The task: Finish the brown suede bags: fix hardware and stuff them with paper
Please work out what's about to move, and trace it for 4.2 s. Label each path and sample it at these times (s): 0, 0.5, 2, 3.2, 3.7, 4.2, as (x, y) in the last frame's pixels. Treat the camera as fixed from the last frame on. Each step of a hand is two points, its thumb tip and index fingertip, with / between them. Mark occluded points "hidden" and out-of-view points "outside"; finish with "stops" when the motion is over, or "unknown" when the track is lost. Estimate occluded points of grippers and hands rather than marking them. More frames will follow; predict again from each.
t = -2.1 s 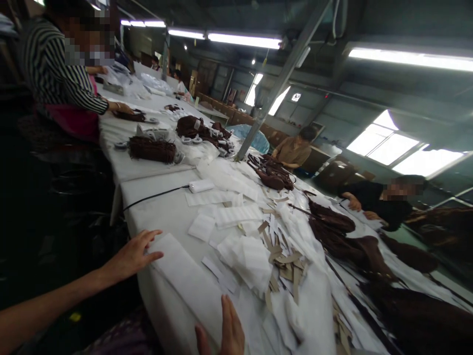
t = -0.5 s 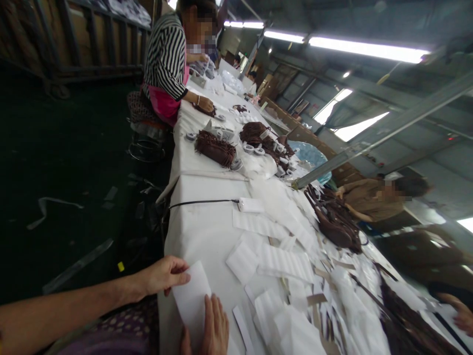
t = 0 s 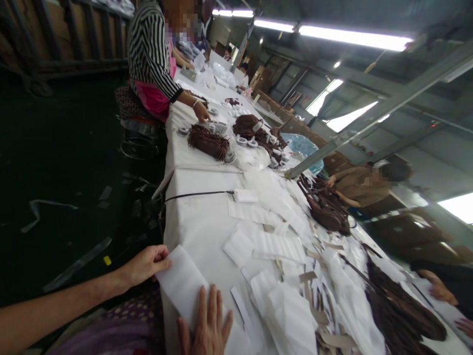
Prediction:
white foam wrapping sheet: (188, 293) (194, 302) (181, 338) outside outside outside
right hand: (182, 313)/(205, 286) (188, 321)/(205, 290) (194, 332)/(185, 336) outside unknown

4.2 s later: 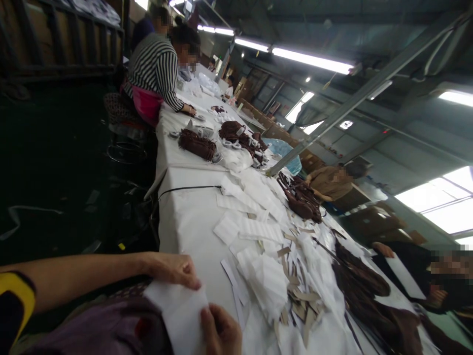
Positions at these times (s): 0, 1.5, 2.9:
white foam wrapping sheet: (186, 320) (187, 322) (165, 338)
right hand: (206, 306)/(201, 320) (209, 308)/(204, 310) (192, 318)/(189, 340)

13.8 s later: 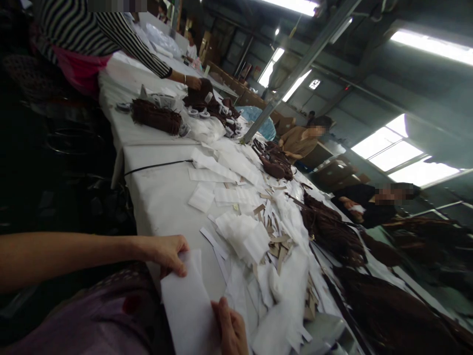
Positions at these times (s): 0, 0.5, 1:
white foam wrapping sheet: (190, 314) (181, 311) (167, 312)
small white foam pieces: (193, 262) (197, 249) (205, 278)
left hand: (184, 277)/(184, 273) (200, 244)/(191, 254) (210, 276)/(204, 274)
right hand: (224, 297)/(209, 312) (206, 309)/(197, 322) (194, 307)/(187, 326)

